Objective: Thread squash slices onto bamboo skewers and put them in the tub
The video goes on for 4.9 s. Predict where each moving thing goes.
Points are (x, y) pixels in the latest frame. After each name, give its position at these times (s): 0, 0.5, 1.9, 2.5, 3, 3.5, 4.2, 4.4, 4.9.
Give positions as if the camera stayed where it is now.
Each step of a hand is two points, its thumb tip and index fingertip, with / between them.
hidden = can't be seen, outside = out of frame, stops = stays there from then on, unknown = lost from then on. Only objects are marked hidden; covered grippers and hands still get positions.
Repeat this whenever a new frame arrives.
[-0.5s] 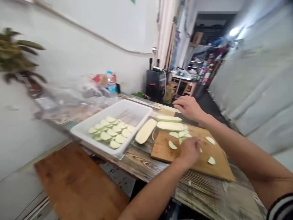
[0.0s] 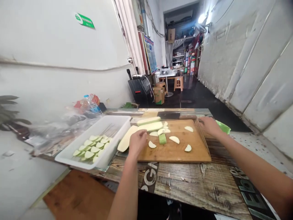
bamboo skewer: hidden (200, 127) (200, 131) (190, 149) (190, 149) (192, 150) (192, 157) (187, 161) (185, 160)
half-moon squash slice: (163, 137) hidden (172, 125) (172, 127) (172, 127) (173, 127) (174, 128) (171, 126) (171, 128)
left hand: (147, 134)/(148, 132) (168, 139)/(170, 136) (172, 124)/(173, 123) (170, 125)/(171, 124) (171, 124)/(172, 124) (171, 124)/(173, 125) (172, 125)/(173, 125) (170, 123)/(170, 124) (170, 125)/(170, 125)
right hand: (199, 123)/(197, 120) (197, 123)/(198, 123) (197, 132)/(194, 133) (187, 146)/(182, 144) (187, 146)/(182, 143) (187, 146)/(183, 143) (183, 144)/(179, 147) (178, 143)/(175, 146) (178, 145)/(174, 148)

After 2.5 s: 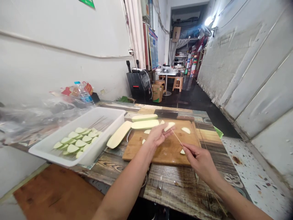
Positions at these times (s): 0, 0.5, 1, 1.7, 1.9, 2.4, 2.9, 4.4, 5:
bamboo skewer: (187, 152) (187, 152) (189, 153) (189, 160) (182, 165) (181, 163) (183, 164) (190, 163) (183, 148)
half-moon squash slice: (169, 126) (170, 126) (170, 127) (172, 127) (168, 126) (169, 128) (171, 129) (177, 132) (176, 133)
left hand: (168, 124)/(169, 124) (168, 124)/(169, 124) (169, 124)/(171, 124) (170, 124)/(171, 125) (167, 122)/(168, 123) (168, 124)/(168, 124) (170, 126)/(170, 126) (177, 129)/(177, 130) (175, 129)/(176, 130)
right hand: (184, 149)/(178, 145) (184, 148)/(179, 145) (185, 149)/(179, 145) (180, 146)/(175, 149) (175, 144)/(171, 147) (175, 146)/(170, 149) (175, 144)/(171, 148) (179, 139)/(176, 143) (179, 143)/(176, 146)

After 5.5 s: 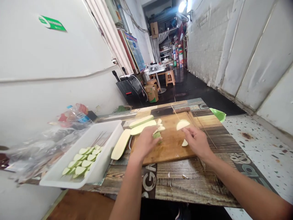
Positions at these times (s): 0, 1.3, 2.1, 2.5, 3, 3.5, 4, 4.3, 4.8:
bamboo skewer: (189, 136) (189, 137) (186, 143) (186, 145) (187, 146) (190, 150) (189, 149) (190, 150) (187, 149)
half-moon squash slice: (182, 125) (182, 127) (181, 137) stops
half-moon squash slice: (157, 134) (169, 132) (162, 119) (162, 119) (163, 120) (165, 120) (165, 121) (166, 120) (169, 122)
small stack of squash slices: (157, 136) (167, 134) (160, 140) (160, 140) (160, 140) hidden hidden hidden hidden
left hand: (162, 138)/(162, 128) (170, 136)/(170, 126) (159, 119)/(159, 118) (159, 119)/(160, 118) (160, 119)/(161, 119) (161, 118)/(163, 118) (162, 119)/(162, 120) (164, 119)/(164, 120) (166, 121)/(166, 120)
right hand: (184, 130)/(182, 133) (185, 133)/(181, 136) (184, 142)/(181, 147) (183, 142)/(180, 147) (184, 142)/(181, 148) (183, 143)/(179, 147) (183, 144)/(181, 150) (182, 143)/(179, 148) (182, 141)/(179, 145)

